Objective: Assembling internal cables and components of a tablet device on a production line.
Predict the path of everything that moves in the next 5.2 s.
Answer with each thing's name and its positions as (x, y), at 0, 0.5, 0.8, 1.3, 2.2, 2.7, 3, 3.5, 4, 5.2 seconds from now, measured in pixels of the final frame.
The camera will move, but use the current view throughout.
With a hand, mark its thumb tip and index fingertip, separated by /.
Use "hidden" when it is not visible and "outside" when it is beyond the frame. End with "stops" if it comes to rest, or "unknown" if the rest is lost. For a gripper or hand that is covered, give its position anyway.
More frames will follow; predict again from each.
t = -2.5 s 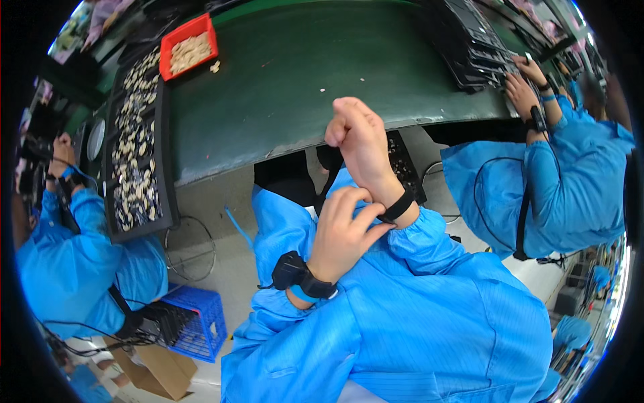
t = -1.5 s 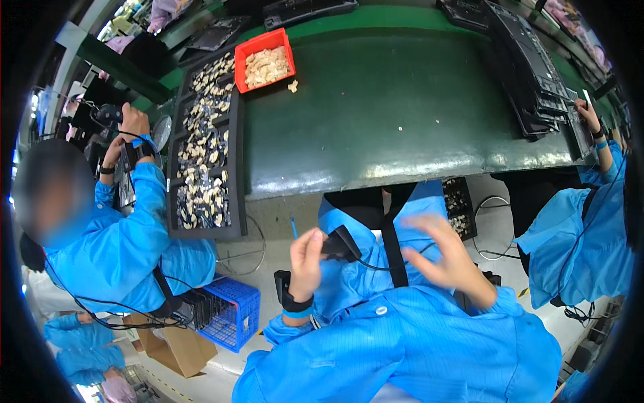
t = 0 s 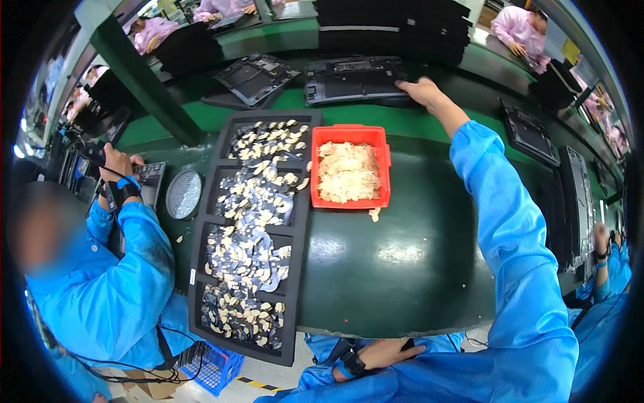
open tablet chassis: (354, 81) (495, 157) (466, 229) (477, 254) (477, 254) (477, 254) (477, 254) (477, 254) (477, 254) (471, 254)
small black flex cable: hidden hidden hidden (230, 245) (435, 248) (442, 232) (440, 233) (442, 225) (447, 245) (521, 256)
left hand: (421, 345)/(420, 331) outside/(426, 385) (273, 273)/(255, 266) (236, 254)/(231, 247) (428, 258)/(428, 242) (432, 234)/(421, 205) (420, 221)/(409, 200) (435, 255)/(454, 245) (438, 248)/(442, 237) (484, 243)/(496, 212)
right hand: (392, 81)/(408, 88) (551, 179)/(548, 162) (516, 245)/(519, 226) (495, 265)/(492, 251) (443, 254)/(435, 248) (444, 239)/(431, 222) (439, 243)/(427, 234) (443, 232)/(432, 228) (450, 243)/(439, 232) (527, 238)/(522, 233)

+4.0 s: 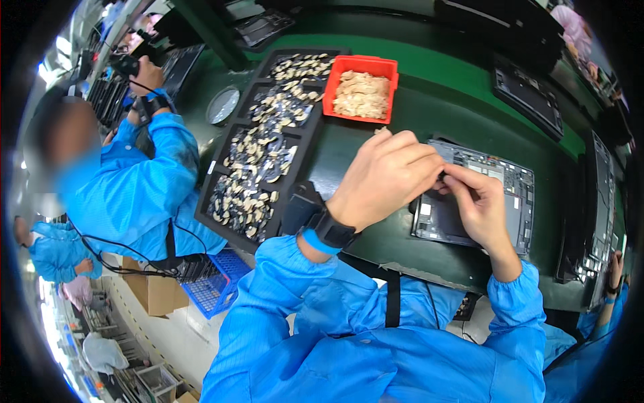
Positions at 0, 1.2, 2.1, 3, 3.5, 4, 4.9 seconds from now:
open tablet chassis: (475, 197) (472, 204) (458, 243) stops
small black flex cable: (442, 176) (526, 226) (494, 218) stops
left hand: (430, 173)/(434, 161) (488, 197)/(505, 168) (463, 238)/(482, 216) stops
right hand: (448, 180)/(437, 165) (535, 207)/(532, 201) (499, 217)/(498, 218) stops

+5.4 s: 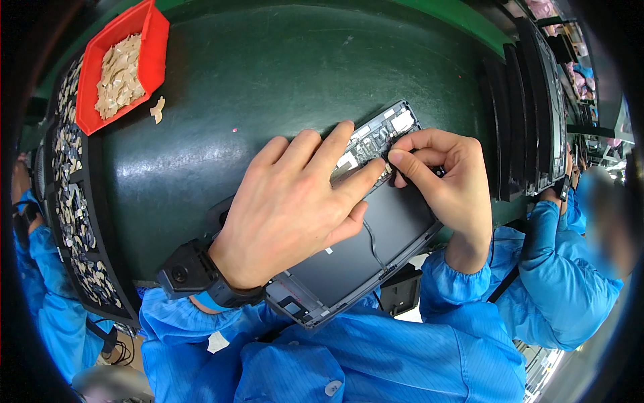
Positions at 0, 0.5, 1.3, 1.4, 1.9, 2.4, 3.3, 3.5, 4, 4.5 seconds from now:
open tablet chassis: (342, 215) (341, 214) (338, 221) (341, 222) (372, 217) (375, 212) (336, 216) (391, 42) outside outside
small black flex cable: (387, 160) (387, 161) (397, 160) (411, 168) (422, 167) (412, 159) hidden hidden hidden hidden
left hand: (348, 205)/(375, 164) (347, 204)/(375, 163) (352, 200)/(374, 157) (352, 203)/(371, 159) (411, 188)/(414, 172) (411, 181)/(421, 169) (415, 259)/(438, 179) (363, 280)/(383, 203) (282, 237)/(282, 211) (277, 261)/(276, 226)
right hand: (393, 156)/(393, 152) (392, 156)/(391, 152) (411, 152)/(405, 139) (435, 146)/(429, 127) (457, 138)/(444, 114) (446, 151)/(432, 129) (447, 165)/(437, 156) (498, 56)/(488, 42) outside outside

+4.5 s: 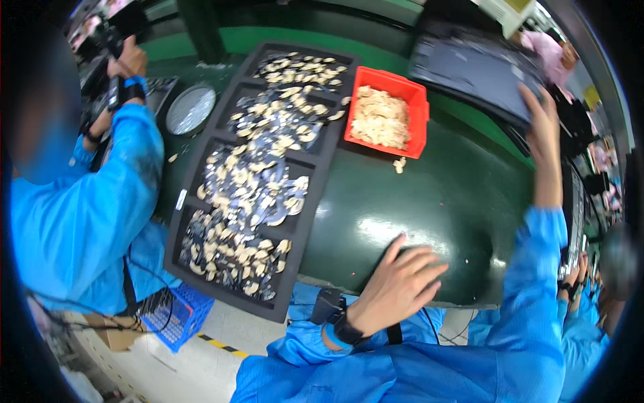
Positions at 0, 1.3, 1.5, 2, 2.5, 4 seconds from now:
open tablet chassis: (475, 75) (490, 224) (490, 224) (490, 224) (490, 224) (458, 267)
small black flex cable: hidden (490, 216) (490, 238) (481, 236) (474, 224) (504, 263)
left hand: (435, 288)/(439, 267) (471, 254)/(488, 236) (484, 247)/(497, 226) (474, 220)/(476, 215) (471, 228)/(480, 215) (477, 256)/(486, 240)
right hand: (523, 86)/(526, 81) (484, 232)/(482, 214) (481, 250)/(483, 227) (482, 245)/(477, 230) (467, 227)/(459, 214) (511, 260)/(508, 259)

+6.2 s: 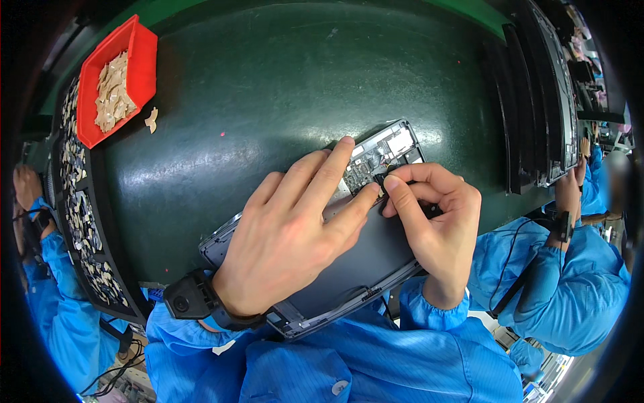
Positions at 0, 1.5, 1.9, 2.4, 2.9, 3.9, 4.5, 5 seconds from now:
open tablet chassis: (327, 230) (360, 228) (362, 224) (361, 223) (359, 225) (351, 218) (341, 188) outside
small black flex cable: (382, 185) (403, 188) (402, 188) (399, 187) (400, 194) (384, 173) hidden hidden
left hand: (344, 223)/(368, 188) (396, 211)/(412, 196) (401, 212)/(418, 197) (406, 207)/(419, 193) (416, 233)/(419, 196) (386, 267)/(405, 199) (401, 262)/(423, 205) (320, 247)/(318, 215)
right hand: (392, 182)/(393, 181) (443, 151)/(456, 124) (441, 151)/(455, 124) unknown

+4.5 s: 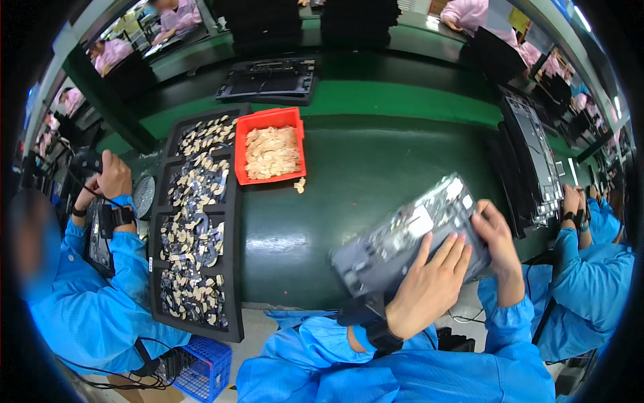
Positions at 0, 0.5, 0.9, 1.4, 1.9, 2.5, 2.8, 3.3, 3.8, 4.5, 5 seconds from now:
open tablet chassis: (413, 247) (407, 75) (385, 74) stops
open tablet chassis: (531, 151) (531, 151) (531, 151) (529, 149) (536, 159) (416, 181) stops
small black flex cable: hidden hidden hidden hidden hidden hidden hidden hidden (208, 185) (220, 169) (357, 202)
left hand: (453, 289)/(463, 244) (402, 283)/(401, 261) (391, 286)/(393, 267) (386, 279)/(386, 262) (400, 284)/(398, 263) (211, 197)/(200, 188) (217, 188)/(213, 183) (199, 186)/(194, 175) (206, 191)/(201, 185) (215, 174)/(213, 168) (336, 186)/(333, 175)
right hand: (473, 213)/(472, 209) (418, 81)/(424, 69) (546, 144)/(559, 133) (549, 162)/(550, 176) (567, 161)/(557, 154) (456, 165)/(450, 155) (465, 166)/(463, 151) (447, 182)/(444, 167) (440, 190)/(437, 175) (414, 203)/(409, 185) (363, 197)/(347, 189)

